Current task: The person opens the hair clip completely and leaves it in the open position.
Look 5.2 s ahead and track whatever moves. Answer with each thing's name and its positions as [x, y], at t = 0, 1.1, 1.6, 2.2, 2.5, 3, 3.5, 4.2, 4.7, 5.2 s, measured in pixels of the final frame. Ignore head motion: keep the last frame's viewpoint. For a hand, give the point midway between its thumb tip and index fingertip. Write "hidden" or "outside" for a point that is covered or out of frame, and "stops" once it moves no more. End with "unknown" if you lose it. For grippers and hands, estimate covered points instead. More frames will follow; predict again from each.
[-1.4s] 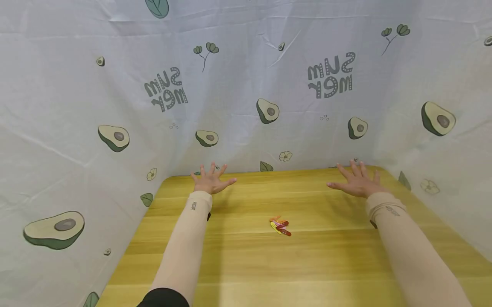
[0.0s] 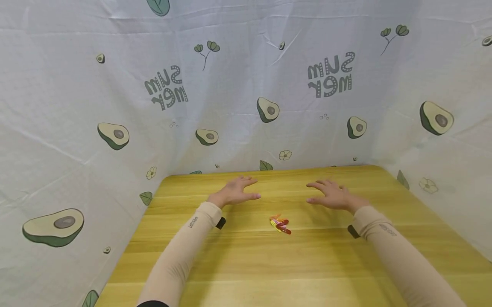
red hair clip: [284, 230] [284, 230] [284, 230] [284, 230] [285, 230] [284, 228] [285, 226] [286, 213] [285, 206] [284, 206]
left hand: [268, 188] [282, 210] [288, 225] [291, 229] [292, 230] [291, 231] [290, 232] [292, 217] [291, 209] [292, 208]
right hand: [317, 193] [304, 216] [300, 228] [298, 232] [297, 233] [297, 234] [299, 235] [299, 217] [296, 208] [297, 207]

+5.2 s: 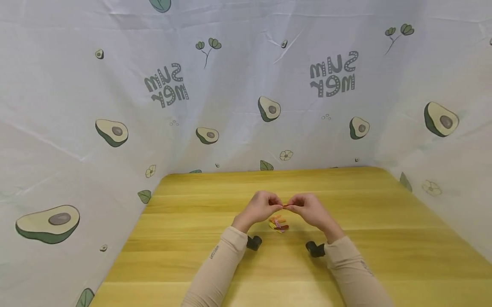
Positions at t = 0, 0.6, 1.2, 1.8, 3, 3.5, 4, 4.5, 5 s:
red hair clip: [284, 206] [285, 207] [286, 208] [285, 208] [303, 209] [305, 213] stops
left hand: [292, 209] [292, 210] [293, 211] [292, 212] [310, 214] [312, 219] stops
right hand: [297, 208] [298, 211] [299, 211] [298, 211] [316, 211] [320, 216] stops

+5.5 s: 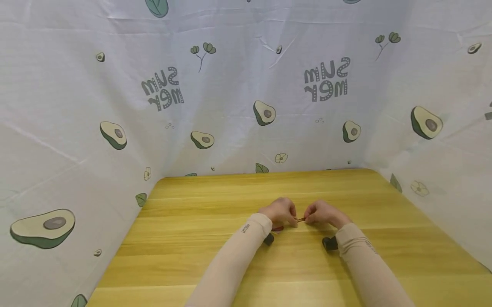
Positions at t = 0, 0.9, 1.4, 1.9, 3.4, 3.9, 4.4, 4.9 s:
orange hair clip: [276, 226] [276, 226] [276, 226] [276, 226] [274, 218] [278, 213] [281, 214] [284, 221]
left hand: [306, 224] [283, 221] [278, 225] [276, 225] [281, 221] [286, 218] [288, 219] [291, 224]
right hand: [316, 223] [296, 214] [286, 220] [284, 223] [288, 221] [291, 217] [293, 219] [295, 224]

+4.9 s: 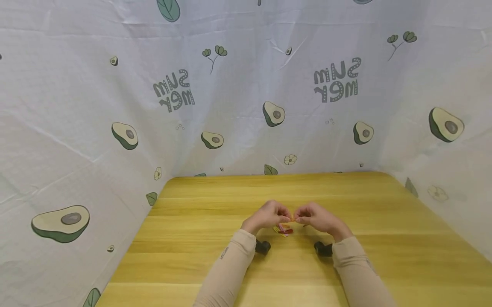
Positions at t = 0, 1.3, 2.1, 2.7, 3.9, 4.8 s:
orange hair clip: [293, 219] [309, 215] [323, 216] [327, 218] [331, 219] [330, 223]
left hand: [300, 221] [317, 217] [331, 218] [335, 223] stops
right hand: [305, 222] [321, 217] [336, 218] [340, 221] [344, 224] [344, 226]

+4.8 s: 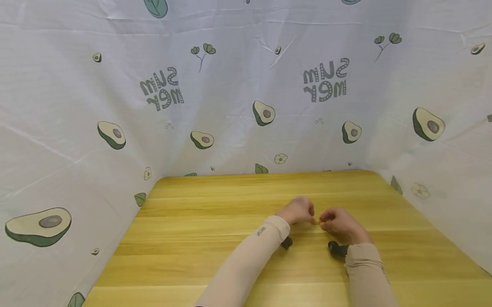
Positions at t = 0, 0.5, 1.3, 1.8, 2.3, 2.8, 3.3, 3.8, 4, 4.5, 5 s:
red hair clip: [276, 229] [276, 229] [276, 229] [276, 229] [276, 229] [276, 230] [276, 230] [277, 227] [277, 227] [279, 223] [280, 216]
left hand: [323, 222] [311, 212] [283, 225] [281, 231] [281, 232] [282, 233] [283, 234] [283, 234] [283, 233] [285, 226] [286, 217]
right hand: [332, 226] [324, 213] [291, 222] [290, 228] [290, 231] [292, 232] [293, 234] [293, 232] [294, 230] [293, 226] [294, 218]

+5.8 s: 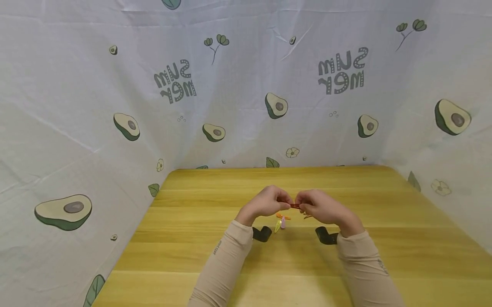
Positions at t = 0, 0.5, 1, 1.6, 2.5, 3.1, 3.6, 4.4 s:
red hair clip: [294, 206] [294, 207] [295, 206] [300, 207] [305, 206] [308, 208] [311, 210] [312, 214]
left hand: [301, 208] [300, 209] [301, 208] [306, 209] [313, 210] [315, 212] [317, 215] [319, 218]
right hand: [309, 209] [306, 210] [308, 210] [313, 211] [320, 211] [323, 211] [325, 213] [326, 218]

